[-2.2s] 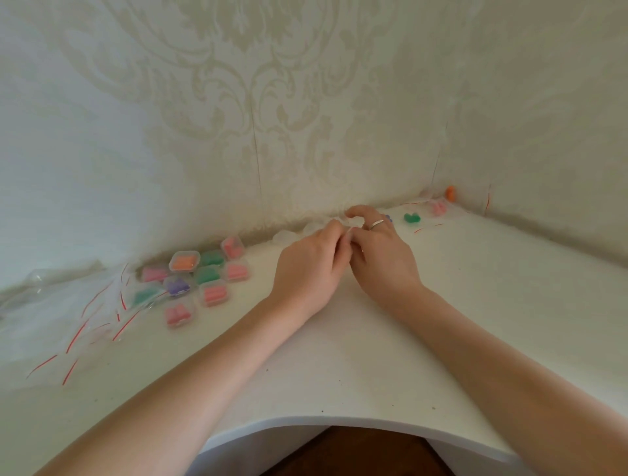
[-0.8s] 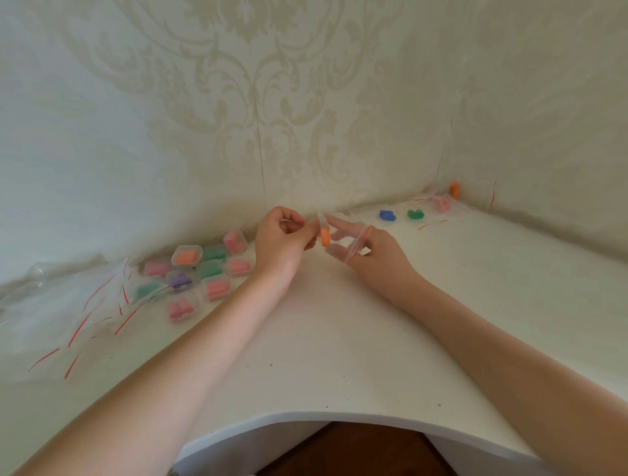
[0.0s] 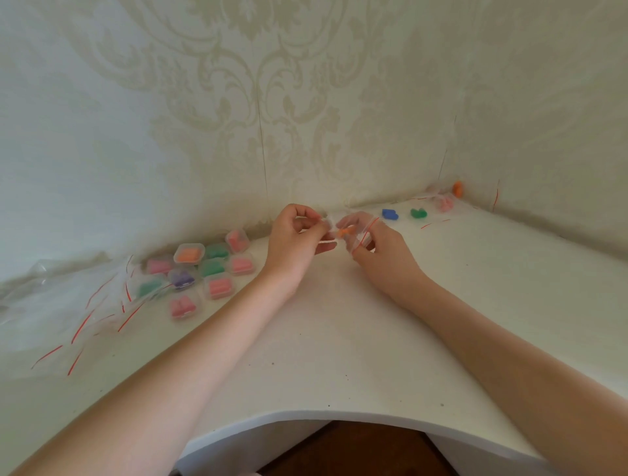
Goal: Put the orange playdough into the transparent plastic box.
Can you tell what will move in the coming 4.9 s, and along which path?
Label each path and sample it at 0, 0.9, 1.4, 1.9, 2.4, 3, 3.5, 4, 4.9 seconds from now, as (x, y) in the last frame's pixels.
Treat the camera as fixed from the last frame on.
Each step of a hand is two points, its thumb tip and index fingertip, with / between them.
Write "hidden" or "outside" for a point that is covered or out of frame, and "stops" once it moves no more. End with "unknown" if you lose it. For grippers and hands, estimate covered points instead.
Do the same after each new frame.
orange playdough piece: (341, 234) (330, 235) (347, 218) (345, 225) (350, 233) (353, 238) hidden hidden (365, 236)
orange playdough piece: (347, 231) (340, 235) (359, 216) (355, 225) (359, 234) hidden hidden hidden (373, 240)
clear zip bag with red strip: (348, 230) (339, 232) (291, 227) (212, 234) (74, 295) hidden hidden (130, 315) (130, 315)
small transparent plastic box: hidden hidden (306, 246) (306, 246) (306, 246) (306, 246) (306, 246) (317, 240) (338, 229)
left hand: (324, 224)/(318, 219) (301, 221)/(293, 214) (242, 202)/(242, 195) (167, 198)/(184, 181) (29, 293)/(60, 283) (144, 279)/(130, 254) (171, 239)/(145, 200) (308, 244)/(319, 217) (342, 226)/(346, 218)
right hand: (345, 234)/(337, 229) (331, 239)/(331, 237) (347, 218)/(350, 220) (349, 225)/(337, 221) (356, 239)/(343, 240) (359, 241)/(348, 248) (356, 245)/(332, 249) (360, 241)/(345, 258) (342, 223)/(332, 214)

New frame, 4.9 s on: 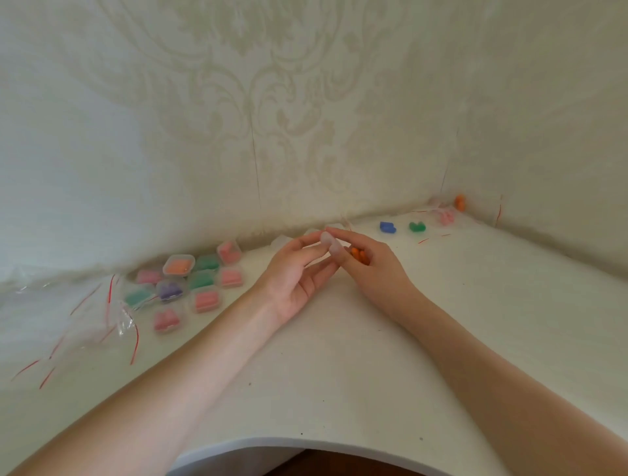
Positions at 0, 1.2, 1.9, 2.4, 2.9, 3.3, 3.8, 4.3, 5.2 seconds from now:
orange playdough piece: (354, 252) (358, 251) hidden hidden (364, 229) (329, 261) (331, 264) (338, 264) (341, 268)
orange playdough piece: (363, 257) (364, 256) hidden hidden (376, 235) (357, 257) (360, 257) (372, 242) (339, 256)
small transparent plastic box: (329, 243) (325, 241) (332, 252) (336, 244) (332, 267) (333, 264) (335, 262) stops
left hand: (331, 242)/(337, 233) (330, 241)/(329, 235) (349, 262)/(344, 238) (344, 257)/(332, 235) (346, 270)/(328, 254) (338, 276)/(336, 253) (332, 255)/(343, 251) (331, 262)/(337, 252) (334, 260)/(345, 256)
right hand: (331, 238)/(322, 229) (328, 250)/(330, 221) (339, 235)/(327, 256) (372, 232)/(347, 248) (365, 230)/(360, 225) (335, 261)/(320, 256) (345, 258)/(330, 261) (350, 238)/(341, 240) (342, 250)/(334, 249)

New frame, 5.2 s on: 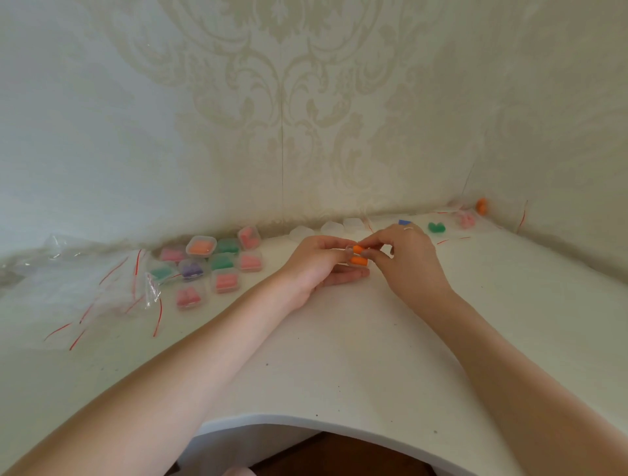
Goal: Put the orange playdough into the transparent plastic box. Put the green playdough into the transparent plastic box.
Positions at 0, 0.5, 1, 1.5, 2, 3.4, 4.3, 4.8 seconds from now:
orange playdough piece: (359, 261) (356, 256) (346, 257) (271, 228) (116, 279) (181, 247) stops
orange playdough piece: (358, 249) (353, 250) (347, 251) (271, 222) (114, 272) (180, 243) stops
small transparent plastic box: (357, 256) (354, 253) (345, 254) (272, 225) (116, 275) (180, 245) stops
clear zip bag with red strip: (443, 232) (443, 232) (443, 232) (443, 232) (443, 232) (443, 232) (430, 236) (422, 238)
left hand: (354, 253)/(364, 250) (342, 236)/(354, 243) (339, 251)/(335, 239) (257, 217)/(270, 203) (110, 266)/(109, 270) (386, 246)/(387, 227) (388, 243)/(383, 230) (417, 242)/(414, 228)
right hand: (362, 243)/(354, 242) (387, 227)/(381, 209) (381, 229)/(365, 218) (379, 249)/(363, 244) (376, 256)/(358, 253) (421, 250)/(428, 215) (437, 248)/(421, 235) (417, 213)/(424, 209)

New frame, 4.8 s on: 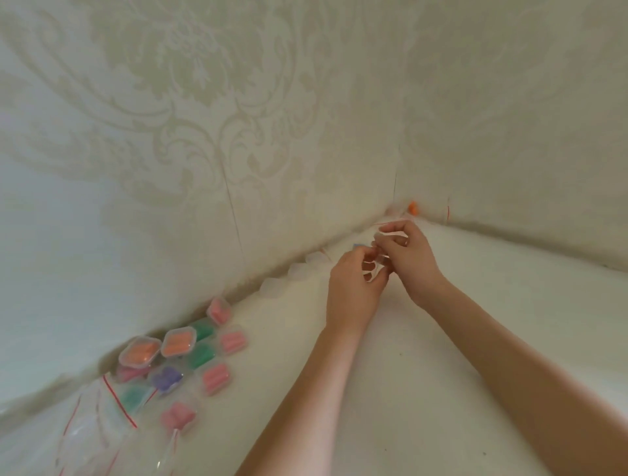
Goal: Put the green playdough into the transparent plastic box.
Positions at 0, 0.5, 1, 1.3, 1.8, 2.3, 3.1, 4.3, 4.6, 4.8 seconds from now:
clear zip bag with red strip: (381, 253) (360, 254) (368, 264) (370, 253) (373, 250) (375, 252) (383, 250) (369, 255) (343, 262) (336, 261)
green playdough piece: hidden hidden hidden hidden hidden hidden (377, 249) (361, 259) (354, 268) (360, 265)
green playdough piece: hidden hidden hidden hidden hidden hidden (373, 251) (357, 260) (347, 266) (352, 264)
left hand: (387, 265)/(379, 252) (356, 256)/(357, 258) (361, 257)/(367, 257) (370, 246)/(376, 261) (370, 246)/(374, 271) (371, 250)/(368, 259) (370, 240)/(367, 255) (322, 256)/(330, 255) (288, 263)/(295, 258) (280, 250)/(283, 248)
right hand: (377, 237)/(381, 232) (371, 257)/(365, 239) (374, 261)/(365, 258) (377, 255)/(377, 256) (382, 260)/(376, 241) (388, 258)/(375, 242) (371, 256)/(365, 228) (356, 264)/(358, 257) (351, 273)/(352, 268) (356, 269)/(360, 267)

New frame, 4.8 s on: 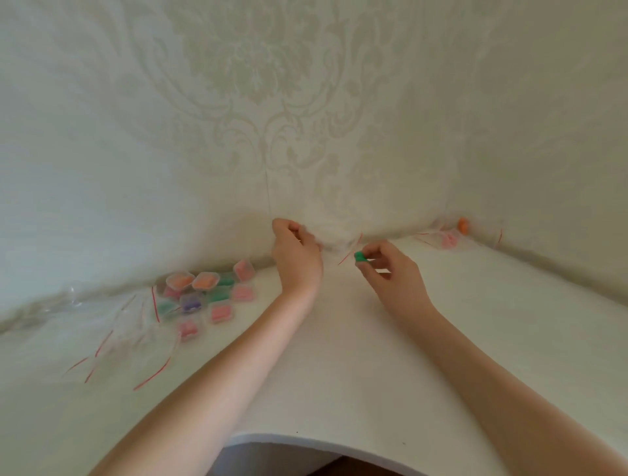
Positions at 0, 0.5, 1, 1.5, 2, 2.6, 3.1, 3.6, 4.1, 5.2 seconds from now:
clear zip bag with red strip: (338, 247) (155, 301) (137, 312) (127, 360) stops
green playdough piece: (359, 256) (305, 298) (305, 298) (305, 298) (351, 271) (387, 269) (386, 274) (386, 280) (387, 279) hidden
green playdough piece: (363, 258) (369, 274) (369, 281) (367, 277) (371, 267) (394, 274) (392, 279) (390, 284) (390, 282) hidden
small transparent plastic box: hidden (327, 276) (327, 276) (327, 276) hidden hidden (338, 273) (360, 278) (360, 281) (357, 269)
left hand: (295, 229)/(297, 228) (115, 278)/(115, 270) (111, 290)/(107, 314) (265, 282)/(272, 261) (346, 280)/(354, 270) (349, 279)/(368, 256) (344, 276)/(339, 254) (364, 289)/(368, 260) (360, 288)/(362, 267) (355, 255)/(356, 262)
right hand: (358, 260)/(360, 259) (370, 276)/(355, 278) (374, 283)/(358, 292) (367, 278)/(362, 287) (370, 265)/(357, 254) (387, 274)/(364, 260) (408, 266)/(383, 272) (355, 273)/(362, 283) (353, 275)/(365, 279) (356, 268)/(352, 261)

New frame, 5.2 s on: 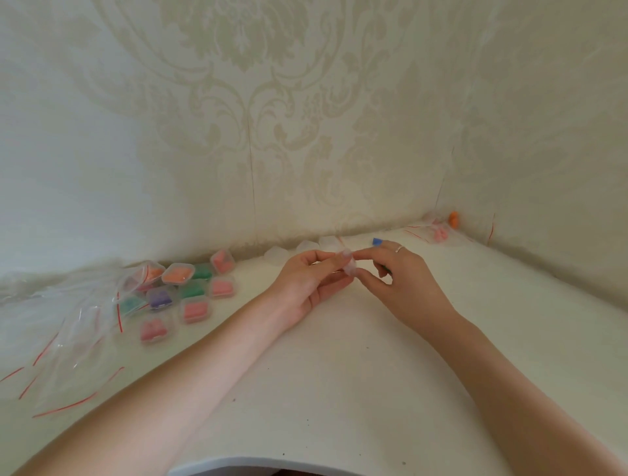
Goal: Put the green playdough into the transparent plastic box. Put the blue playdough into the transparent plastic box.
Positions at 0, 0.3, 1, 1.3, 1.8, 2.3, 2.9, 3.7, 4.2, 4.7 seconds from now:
green playdough piece: hidden hidden (364, 258) (358, 270) (351, 275) (353, 275) (348, 277) (235, 279) stops
green playdough piece: hidden hidden (378, 260) (370, 266) (363, 274) (362, 274) (356, 276) (243, 278) stops
small transparent plastic box: (349, 264) (353, 267) (355, 271) (358, 272) (358, 274) (358, 273) (351, 273) (238, 278) stops
left hand: (349, 249)/(348, 256) (353, 255)/(354, 265) (359, 270)/(363, 263) (352, 267)/(364, 266) (355, 271)/(363, 267) (355, 271)/(367, 270) (352, 271)/(360, 267) (244, 270)/(242, 266) (284, 248)/(294, 248) (374, 282)/(374, 283)
right hand: (350, 263)/(344, 255) (366, 256)/(355, 248) (365, 256)/(364, 252) (360, 269)/(350, 256) (360, 262)/(359, 257) (362, 260)/(366, 236) (372, 242)/(352, 264) (379, 243)/(360, 265) (383, 248)/(365, 267) (380, 249)/(373, 248)

